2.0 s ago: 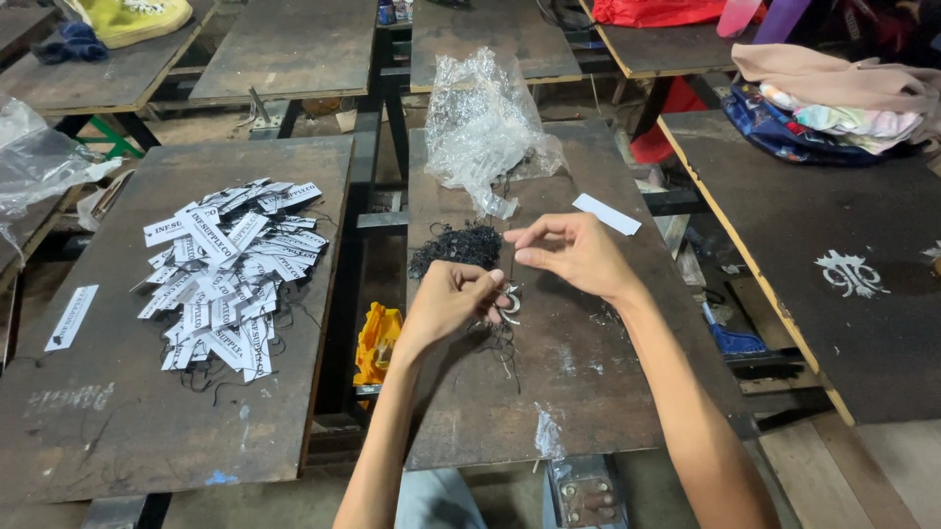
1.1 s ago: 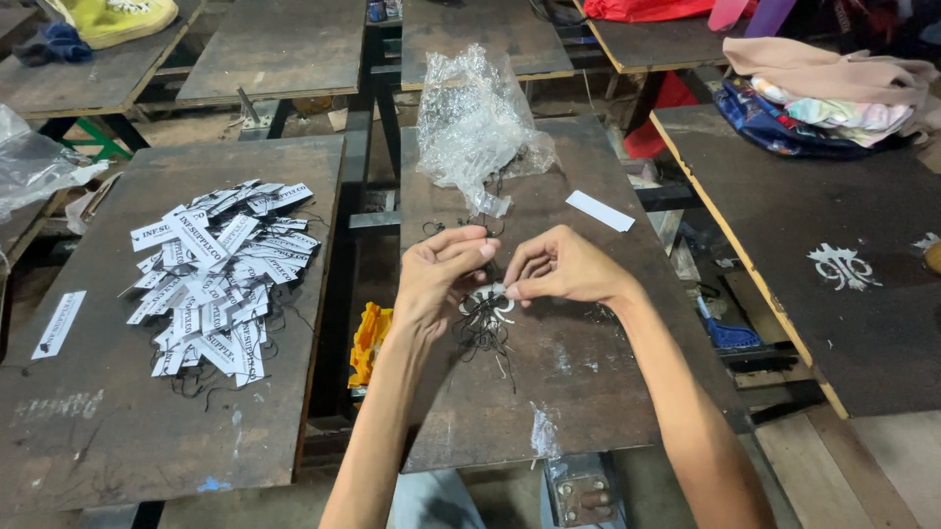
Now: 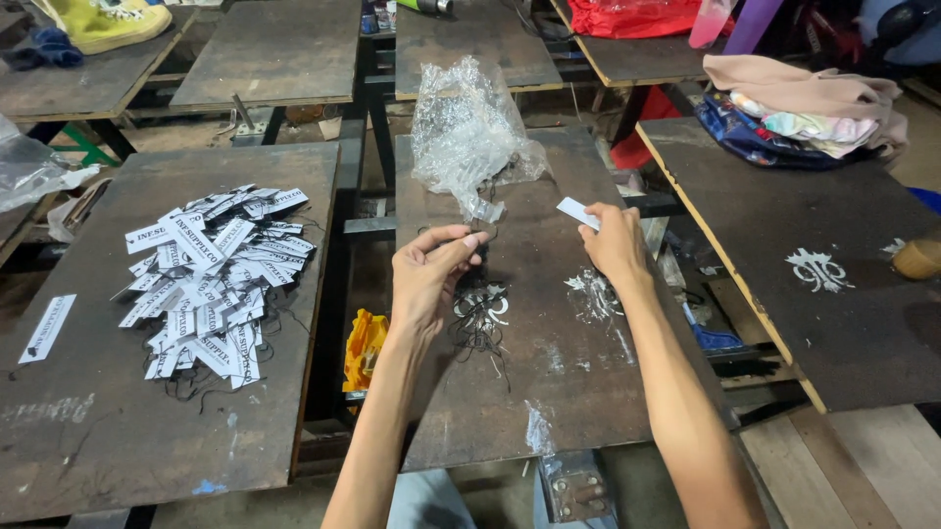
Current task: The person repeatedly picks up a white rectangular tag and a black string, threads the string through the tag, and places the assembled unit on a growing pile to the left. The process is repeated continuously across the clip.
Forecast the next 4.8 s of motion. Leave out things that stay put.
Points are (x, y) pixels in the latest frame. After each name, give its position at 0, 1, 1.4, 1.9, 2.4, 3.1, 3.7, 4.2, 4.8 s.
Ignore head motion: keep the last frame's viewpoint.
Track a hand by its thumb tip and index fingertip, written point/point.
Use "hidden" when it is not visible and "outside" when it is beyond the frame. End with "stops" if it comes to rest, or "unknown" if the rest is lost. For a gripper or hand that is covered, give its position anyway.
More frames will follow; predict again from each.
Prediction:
white printed tag: (579, 213) (582, 217) (586, 214) (566, 204) (518, 250) (503, 267) (504, 264) (505, 265) (498, 253)
left hand: (477, 239)/(467, 229) (485, 243)/(479, 230) (486, 245)/(481, 233) (483, 249)/(479, 234) (470, 247)/(469, 238) (475, 253)/(480, 248) stops
right hand: (578, 229)/(582, 212) (590, 233)/(602, 211) (597, 223)/(604, 217) (576, 217)/(576, 214) (521, 242)/(509, 231) (498, 255)/(488, 239) (496, 252)/(492, 237) (490, 254)/(485, 242) (494, 245)/(495, 241)

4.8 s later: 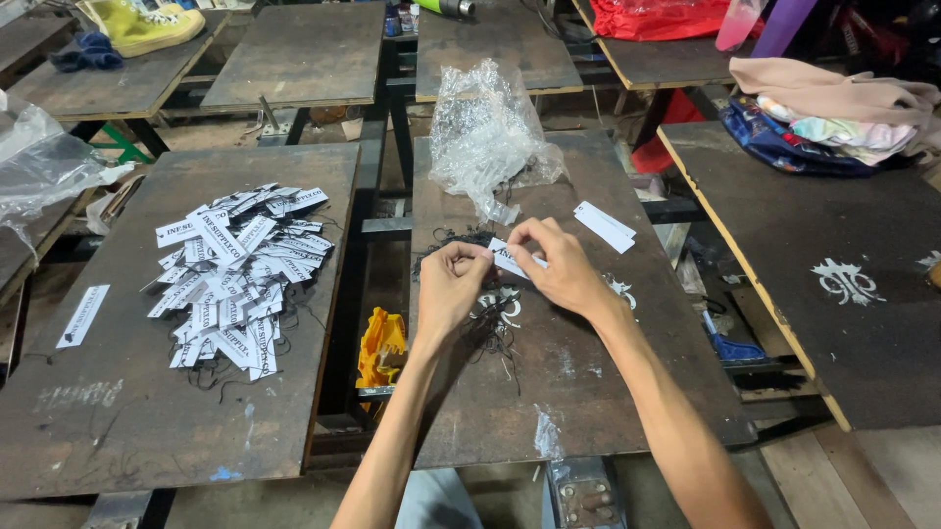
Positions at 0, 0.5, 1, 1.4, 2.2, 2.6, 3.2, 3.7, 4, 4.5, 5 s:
white printed tag: (513, 259) (519, 254) (516, 245) (488, 222) (479, 224) (329, 191) (198, 226) (193, 244) stops
black string: (496, 254) (516, 233) (531, 227) (493, 244) (479, 239) (308, 219) hidden hidden hidden hidden hidden
black string: hidden hidden hidden hidden hidden hidden hidden hidden (508, 308) (511, 300) (503, 237)
left hand: (492, 256)/(497, 253) (477, 251)/(485, 252) (476, 242)/(479, 244) (455, 226)/(454, 225) (443, 233)/(445, 228) (314, 216)/(310, 218) (196, 238)/(184, 253) (220, 218)/(209, 218) (279, 201)/(276, 196) (391, 196)/(392, 194) (477, 221)/(480, 211)
right hand: (510, 250)/(511, 246) (567, 203)/(565, 207) (593, 208)/(596, 210) (539, 264)/(531, 269) (541, 246)/(535, 242) (545, 239)/(542, 235) (545, 238)/(541, 235) (537, 265)/(532, 260) (519, 305)/(515, 298) (514, 295)/(517, 295) (522, 248)/(520, 236)

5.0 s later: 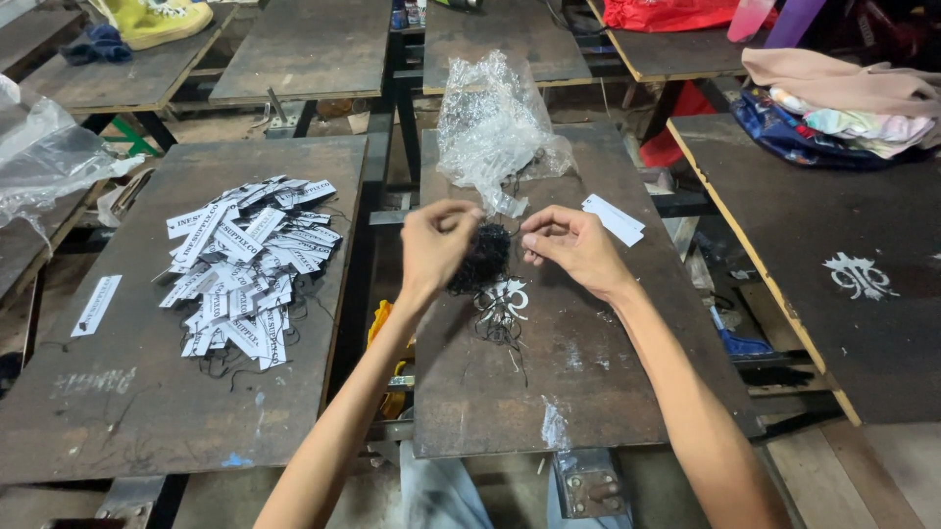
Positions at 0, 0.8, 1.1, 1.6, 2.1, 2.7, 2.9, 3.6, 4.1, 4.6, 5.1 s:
white printed tag: (615, 220) (602, 213) (604, 216) (606, 221) (600, 224) (520, 213) (507, 224) (502, 231) (506, 234) (520, 254) (516, 249)
black string: (504, 231) (522, 250) (521, 218) (490, 224) (480, 241) (484, 242) (482, 240) (481, 242) (480, 237) (496, 253) (499, 240)
left hand: (478, 214)/(482, 204) (524, 251)/(530, 241) (520, 204)/(528, 191) (489, 214)/(494, 202) (479, 236)/(482, 225) (483, 238)/(486, 230) (481, 236)/(484, 229) (477, 236)/(480, 226) (477, 234)/(483, 227) (499, 253)/(502, 244) (487, 248)/(492, 245)
right hand: (524, 242)/(521, 230) (589, 229)/(597, 219) (609, 242)/(616, 231) (610, 246)/(621, 231) (612, 237)/(612, 227) (544, 233)/(542, 224) (528, 240)/(526, 235) (522, 245)/(521, 241) (526, 247)/(522, 248) (509, 244)/(505, 242) (519, 233)/(522, 234)

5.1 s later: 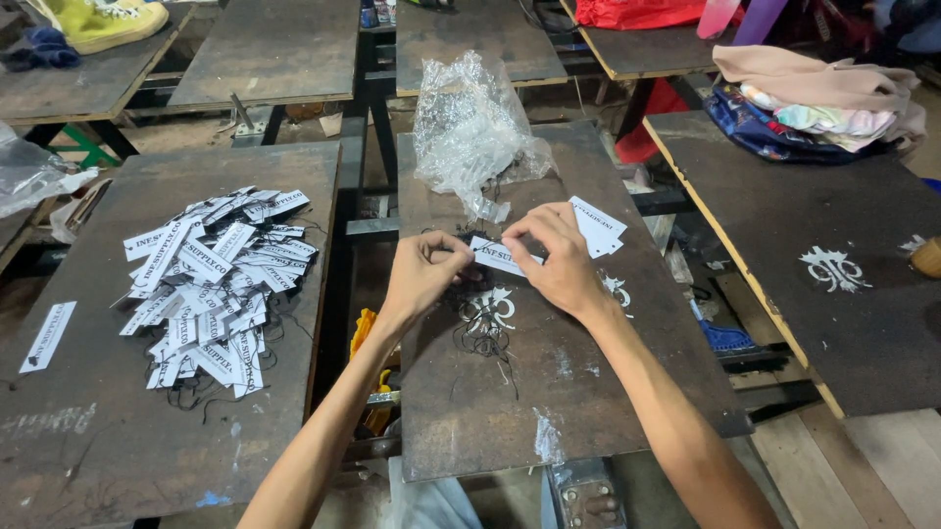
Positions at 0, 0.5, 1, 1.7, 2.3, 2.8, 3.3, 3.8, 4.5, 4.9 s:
white printed tag: (503, 257) (496, 251) (491, 248) (473, 220) (482, 228) (341, 161) (168, 212) hidden hidden hidden
black string: (484, 247) (503, 223) (515, 215) (475, 236) (475, 243) (309, 200) hidden hidden hidden hidden
left hand: (472, 256)/(477, 252) (453, 250)/(460, 246) (452, 245)/(461, 240) (439, 227)/(442, 227) (441, 231)/(447, 229) (315, 191)/(314, 187) (172, 220)/(167, 226) (147, 212)/(172, 218) (344, 185)/(350, 207) (420, 216)/(430, 235)
right hand: (504, 239)/(508, 241) (552, 202)/(553, 204) (590, 189)/(589, 189) (519, 244)/(517, 240) (520, 248)/(519, 241) (517, 249)/(513, 241) (515, 246)/(509, 240) (514, 245)/(509, 244) (500, 302)/(494, 299) (495, 311)/(492, 310)

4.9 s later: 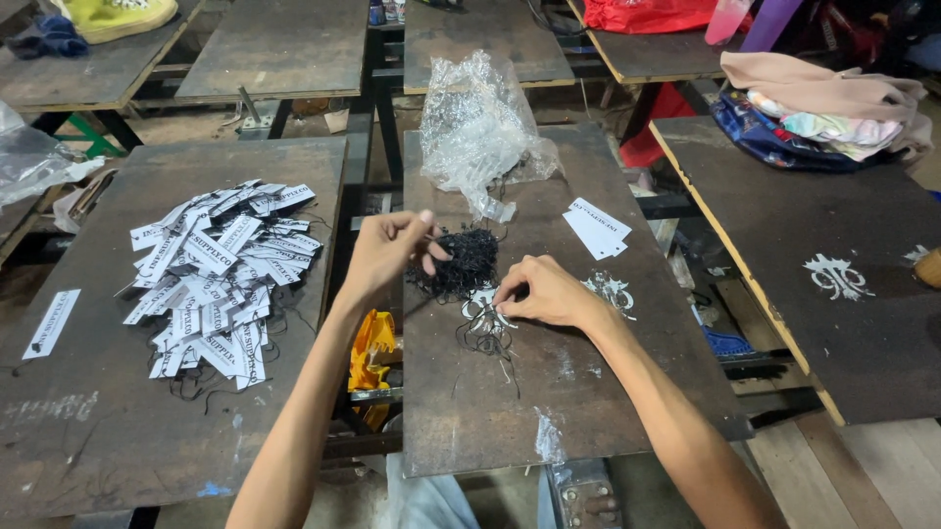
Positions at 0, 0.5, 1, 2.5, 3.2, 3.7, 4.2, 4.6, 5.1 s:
white printed tag: hidden hidden (598, 232) (584, 224) (551, 212) (522, 260) (498, 257) (499, 264) (494, 258)
black string: (493, 310) (494, 274) (519, 273) (450, 239) (452, 239) (465, 253) (480, 263) stops
left hand: (430, 213)/(440, 232) (498, 288)/(501, 264) (510, 302)/(521, 293) (447, 227)/(448, 222) (449, 235)/(453, 226) (462, 250)/(468, 243) (475, 263)/(482, 257) stops
right hand: (502, 310)/(498, 309) (500, 260)/(498, 253) (528, 226)/(528, 222) (585, 240)/(592, 231) (576, 224)/(571, 223) (522, 249)/(525, 234) (498, 257)/(499, 257) (499, 261)/(492, 264) (497, 266)/(487, 264)

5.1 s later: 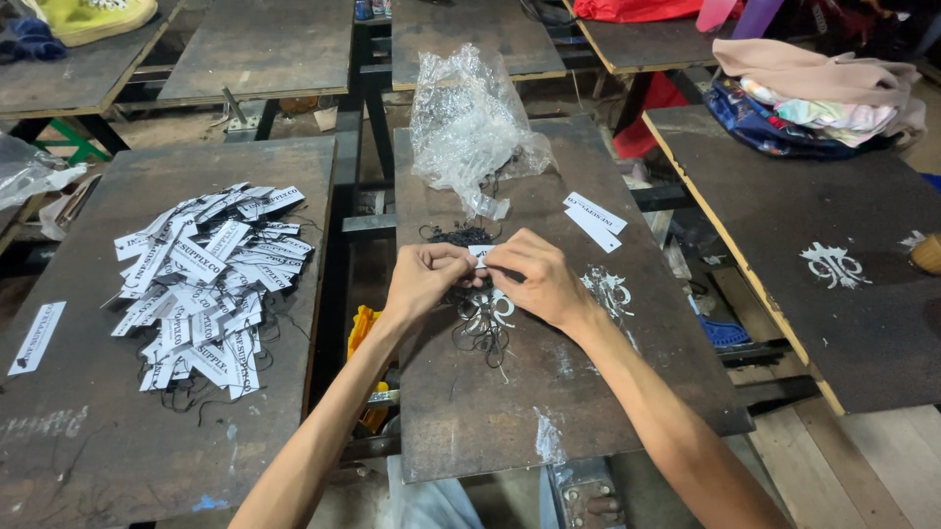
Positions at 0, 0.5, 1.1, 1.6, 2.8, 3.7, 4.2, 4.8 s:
white printed tag: (487, 257) (488, 262) (495, 243) (499, 247) (486, 251) (174, 207) hidden hidden
black string: (476, 263) (479, 265) (486, 236) (506, 225) (482, 240) hidden hidden hidden
left hand: (474, 263)/(480, 254) (476, 267)/(485, 258) (465, 253)/(470, 251) (459, 252)/(465, 253) (447, 251)/(454, 250) (172, 218)/(175, 219) (186, 196)/(185, 207) (310, 186)/(304, 193)
right hand: (490, 265)/(480, 264) (489, 260)/(485, 261) (520, 225)/(520, 227) (560, 200)/(561, 201) (528, 228)/(522, 227) (511, 238)/(507, 234) (522, 241)/(516, 240) (484, 356)/(473, 346)

